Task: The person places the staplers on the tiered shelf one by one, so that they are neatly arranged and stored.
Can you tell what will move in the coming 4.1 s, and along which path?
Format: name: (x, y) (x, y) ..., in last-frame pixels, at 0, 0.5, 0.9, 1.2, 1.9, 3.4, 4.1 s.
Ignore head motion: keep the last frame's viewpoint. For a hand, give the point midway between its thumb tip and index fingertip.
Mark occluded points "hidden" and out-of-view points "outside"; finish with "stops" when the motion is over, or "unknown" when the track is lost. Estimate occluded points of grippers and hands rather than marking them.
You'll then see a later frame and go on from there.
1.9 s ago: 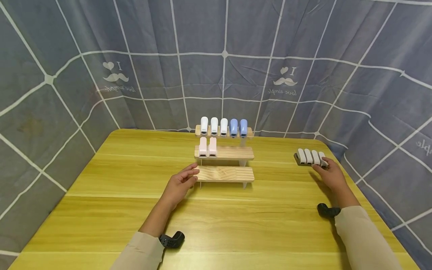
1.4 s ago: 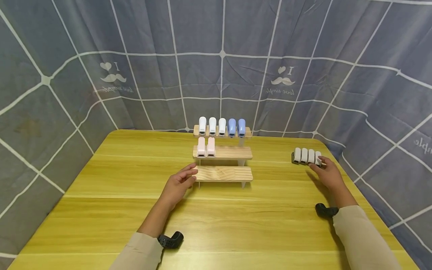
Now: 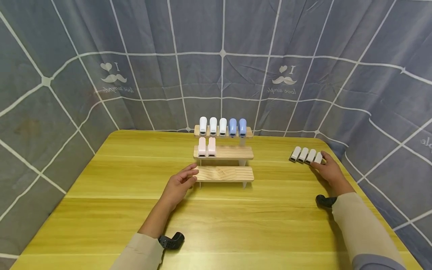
small white stapler: (318, 157) (318, 158) (317, 162) (317, 164) (316, 166) (278, 151) (255, 152)
right hand: (316, 155) (315, 157) (314, 161) (315, 162) (314, 163) (275, 150) (252, 151)

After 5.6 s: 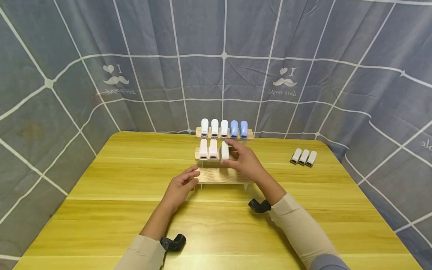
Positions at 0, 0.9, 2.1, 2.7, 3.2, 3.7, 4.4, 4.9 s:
right hand: (220, 151) (219, 151) (221, 150) (248, 152) (285, 153) (306, 156) (308, 156) (310, 156)

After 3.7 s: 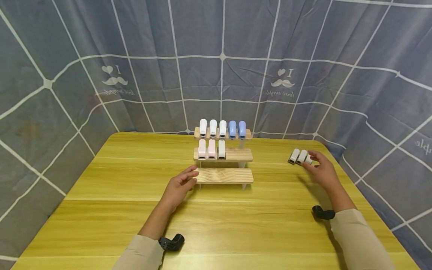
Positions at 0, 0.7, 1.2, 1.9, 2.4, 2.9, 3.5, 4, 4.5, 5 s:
small white stapler: (309, 158) (309, 158) (308, 157) (309, 157) (308, 157) (308, 158) (308, 160) (309, 160) (307, 159) (294, 155)
right hand: (304, 157) (306, 156) (308, 156) (308, 156) (308, 156) (308, 157) (307, 158) (308, 158) (305, 157) (293, 154)

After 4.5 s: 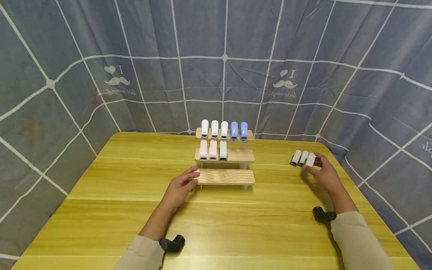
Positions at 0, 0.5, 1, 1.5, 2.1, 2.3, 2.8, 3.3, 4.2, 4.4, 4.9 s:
small white stapler: (310, 160) (296, 157) (282, 153) (268, 153) (256, 153) (252, 154) (244, 154) (237, 153) (233, 152) stops
right hand: (308, 159) (295, 155) (279, 151) (265, 152) (252, 152) (248, 152) (239, 152) (233, 152) stops

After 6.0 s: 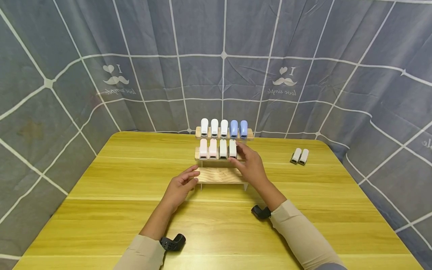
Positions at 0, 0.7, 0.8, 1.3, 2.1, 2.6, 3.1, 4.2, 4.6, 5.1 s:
right hand: (229, 151) (238, 154) (243, 155) (273, 153) (304, 151) (303, 152) (301, 152) (302, 158) stops

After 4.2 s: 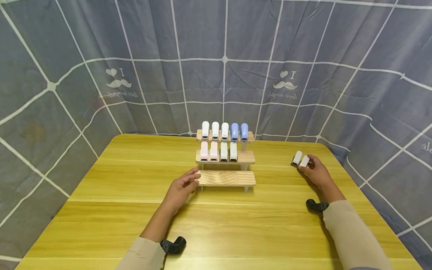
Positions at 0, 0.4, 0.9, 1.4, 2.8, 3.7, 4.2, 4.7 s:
small white stapler: (304, 161) (304, 162) (305, 163) (297, 156) (252, 155) (244, 153) stops
right hand: (303, 160) (303, 162) (304, 162) (296, 154) (250, 153) (241, 154) stops

